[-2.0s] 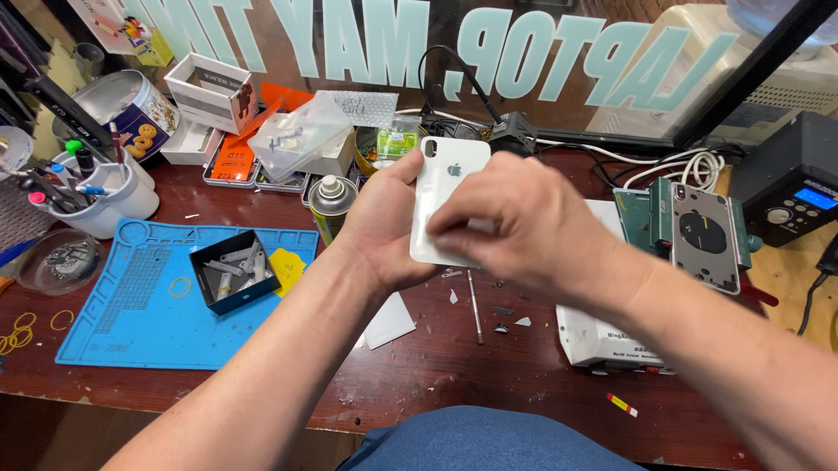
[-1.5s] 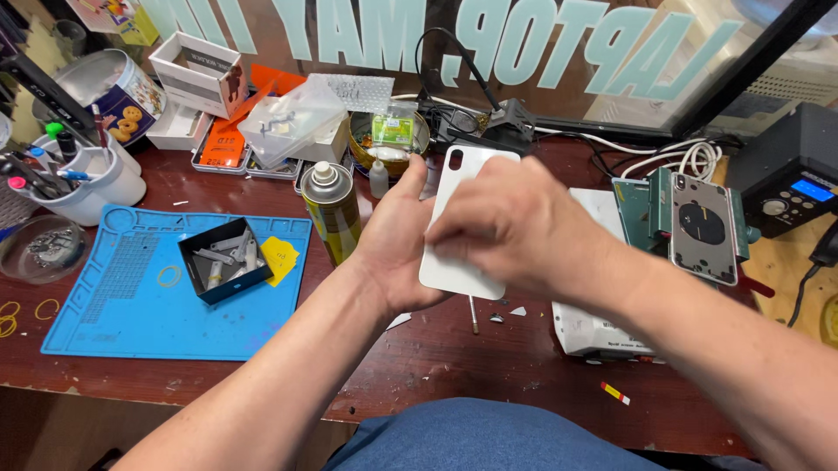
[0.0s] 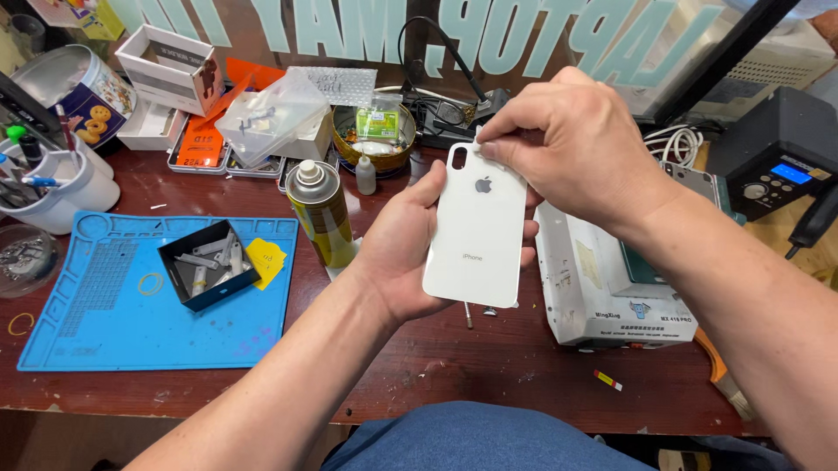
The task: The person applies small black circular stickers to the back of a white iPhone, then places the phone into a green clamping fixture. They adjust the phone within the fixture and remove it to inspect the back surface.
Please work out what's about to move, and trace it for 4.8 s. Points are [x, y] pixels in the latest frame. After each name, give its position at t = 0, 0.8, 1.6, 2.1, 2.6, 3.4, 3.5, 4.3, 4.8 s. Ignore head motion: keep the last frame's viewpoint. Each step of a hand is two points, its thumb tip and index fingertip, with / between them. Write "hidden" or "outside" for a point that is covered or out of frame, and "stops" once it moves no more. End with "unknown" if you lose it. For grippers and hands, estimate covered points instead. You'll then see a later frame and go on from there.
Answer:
white iPhone back glass panel: [477, 225] [477, 226] [468, 208] [469, 212] [469, 217] [431, 207] [433, 207] [426, 203] [384, 178]
small crumpled white wipe: [479, 141] [477, 165] [473, 167] [473, 165] [455, 155] [406, 260] [426, 246] [401, 259] [450, 284]
left hand: [441, 160]/[520, 176] [448, 163]/[515, 186] [434, 153]/[496, 168] [435, 156]/[498, 170] [436, 153]/[498, 167] [377, 135]/[464, 154] [387, 134]/[467, 155] [383, 147]/[456, 158] [325, 122]/[404, 123]
right hand: [500, 157]/[504, 149] [471, 174]/[471, 165] [483, 177]/[486, 170] [493, 177]/[495, 167] [460, 180]/[470, 175] [418, 276]/[411, 258] [422, 267]/[420, 248] [420, 273]/[406, 260] [462, 266]/[462, 262]

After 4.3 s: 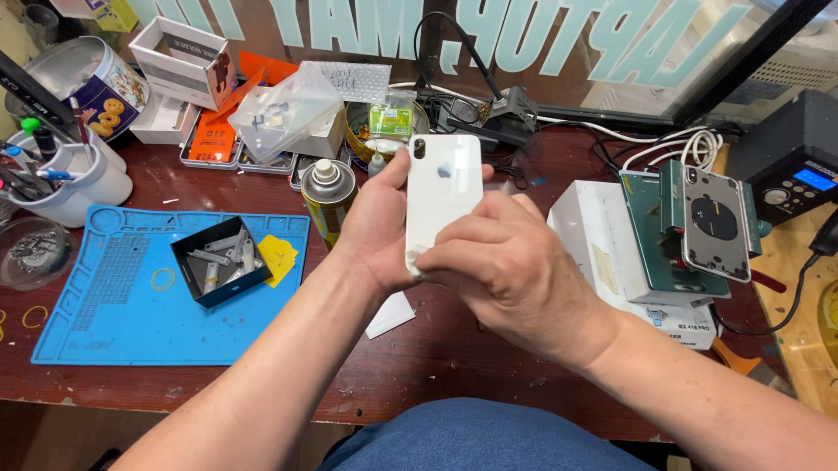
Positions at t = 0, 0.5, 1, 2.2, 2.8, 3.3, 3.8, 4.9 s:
white iPhone back glass panel: [444, 204] [403, 179] [408, 188] [705, 230] [705, 222] [703, 226] stops
small crumpled white wipe: [416, 260] [462, 285] [452, 284] stops
left hand: [402, 147]/[476, 159] [344, 120]/[425, 123] [352, 136]/[424, 140] [674, 241]/[680, 230] [686, 240]/[662, 230] [688, 254]/[669, 244] [689, 256]/[661, 248] [692, 253]/[676, 259]
right hand: [440, 278]/[428, 265] [476, 268]/[476, 263] [484, 225]/[465, 241] [772, 185]/[746, 185] [730, 179]/[724, 175] [719, 184]/[711, 180] [721, 183]/[714, 177] [700, 184]/[690, 177]

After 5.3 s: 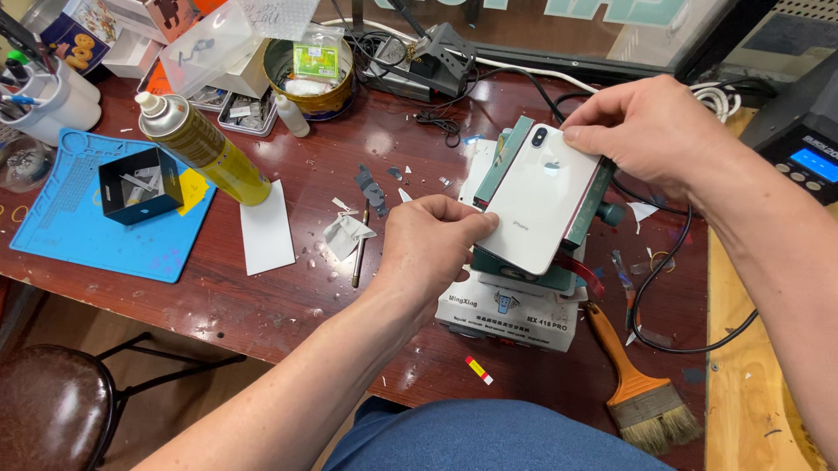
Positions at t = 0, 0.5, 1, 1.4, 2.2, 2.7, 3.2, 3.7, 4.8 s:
left hand: [494, 221]/[486, 228] [493, 223]/[485, 231] [497, 229]/[466, 217] [499, 222]/[479, 214] [499, 227]/[485, 228] stops
right hand: [567, 139]/[564, 134] [565, 143]/[568, 135] [564, 144]/[567, 139] [567, 140]/[566, 136] [566, 142]/[568, 137] [565, 143]/[570, 136] [575, 144]/[578, 135] [579, 144]/[577, 132] [598, 154]/[595, 142]

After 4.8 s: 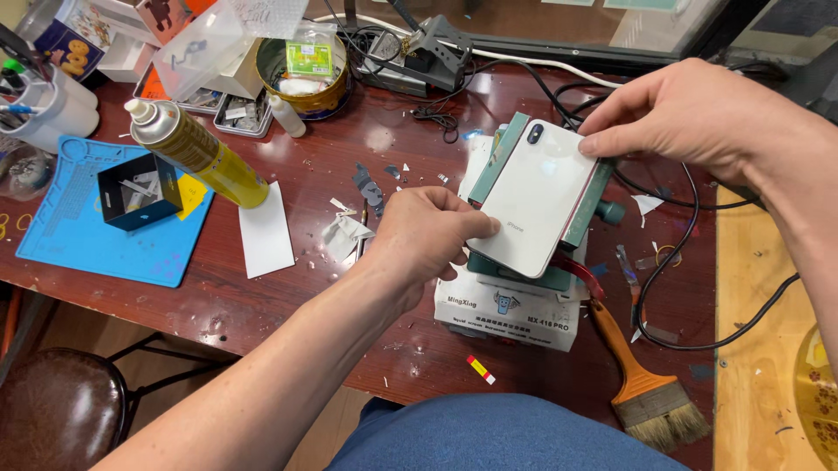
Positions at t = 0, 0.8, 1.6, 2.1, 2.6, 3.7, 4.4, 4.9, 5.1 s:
left hand: [494, 228]/[477, 229] [495, 226]/[479, 227] [505, 243]/[477, 228] [506, 244]/[491, 224] [520, 253]/[484, 203] [502, 230]/[475, 219] [491, 240]/[473, 227] [460, 260]/[468, 242] [462, 238]/[473, 249]
right hand: [590, 151]/[588, 138] [579, 152]/[581, 139] [580, 154]/[583, 140] [579, 155]/[579, 135] [575, 153]/[562, 126] [568, 146]/[567, 130] [561, 153]/[563, 134] [549, 166]/[567, 128] [553, 168]/[567, 128]

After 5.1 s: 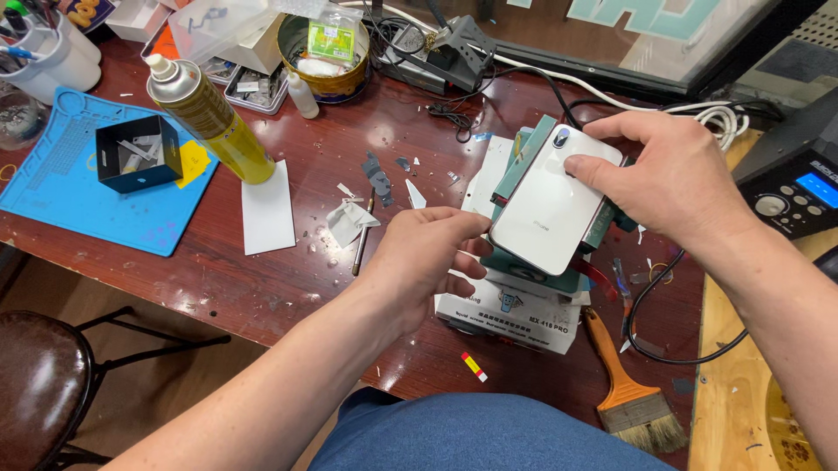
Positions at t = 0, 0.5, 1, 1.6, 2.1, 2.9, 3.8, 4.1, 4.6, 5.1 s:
left hand: [484, 224]/[490, 237] [510, 232]/[499, 236] [511, 231]/[498, 230] [534, 257]/[516, 205] [532, 300]/[547, 231] [549, 243]/[515, 201] [500, 231]/[494, 240] [503, 230]/[497, 239] [496, 229]/[496, 236] [494, 223]/[492, 229]
right hand: [575, 166]/[591, 129] [576, 165]/[593, 130] [581, 172]/[607, 129] [604, 160]/[607, 133] [602, 160]/[607, 123] [595, 143]/[588, 140] [611, 223]/[619, 222] [615, 218]/[621, 234] [613, 228]/[618, 237] [617, 234]/[633, 211]

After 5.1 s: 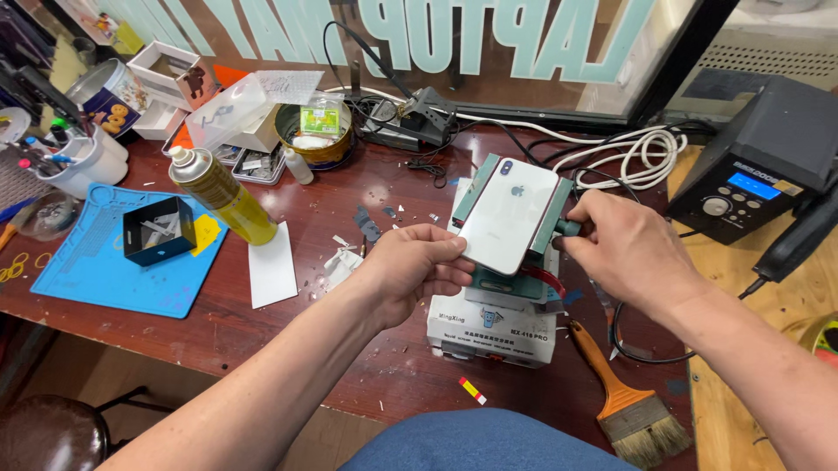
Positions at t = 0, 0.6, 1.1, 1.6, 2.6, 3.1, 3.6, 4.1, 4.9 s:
white iPhone back glass panel: [507, 215] [508, 215] [518, 157] [511, 110] [330, 176] [316, 184] [310, 189] [301, 192] [301, 191]
iPhone body: [507, 217] [508, 217] [518, 160] [515, 113] [343, 180] [329, 188] [324, 193] [315, 196] [315, 194]
left hand: [463, 240]/[463, 246] [463, 241]/[463, 249] [467, 200]/[472, 207] [447, 168]/[452, 177] [280, 134]/[309, 123] [269, 145]/[296, 136] [263, 149]/[286, 135] [260, 150]/[284, 140] [258, 153]/[280, 135]
right hand: [574, 241]/[586, 221] [571, 227]/[571, 244] [572, 219]/[570, 207] [537, 120]/[535, 100] [341, 164]/[354, 152] [333, 163]/[341, 157] [327, 173]/[339, 167] [311, 174]/[328, 174] [318, 178]/[331, 178]

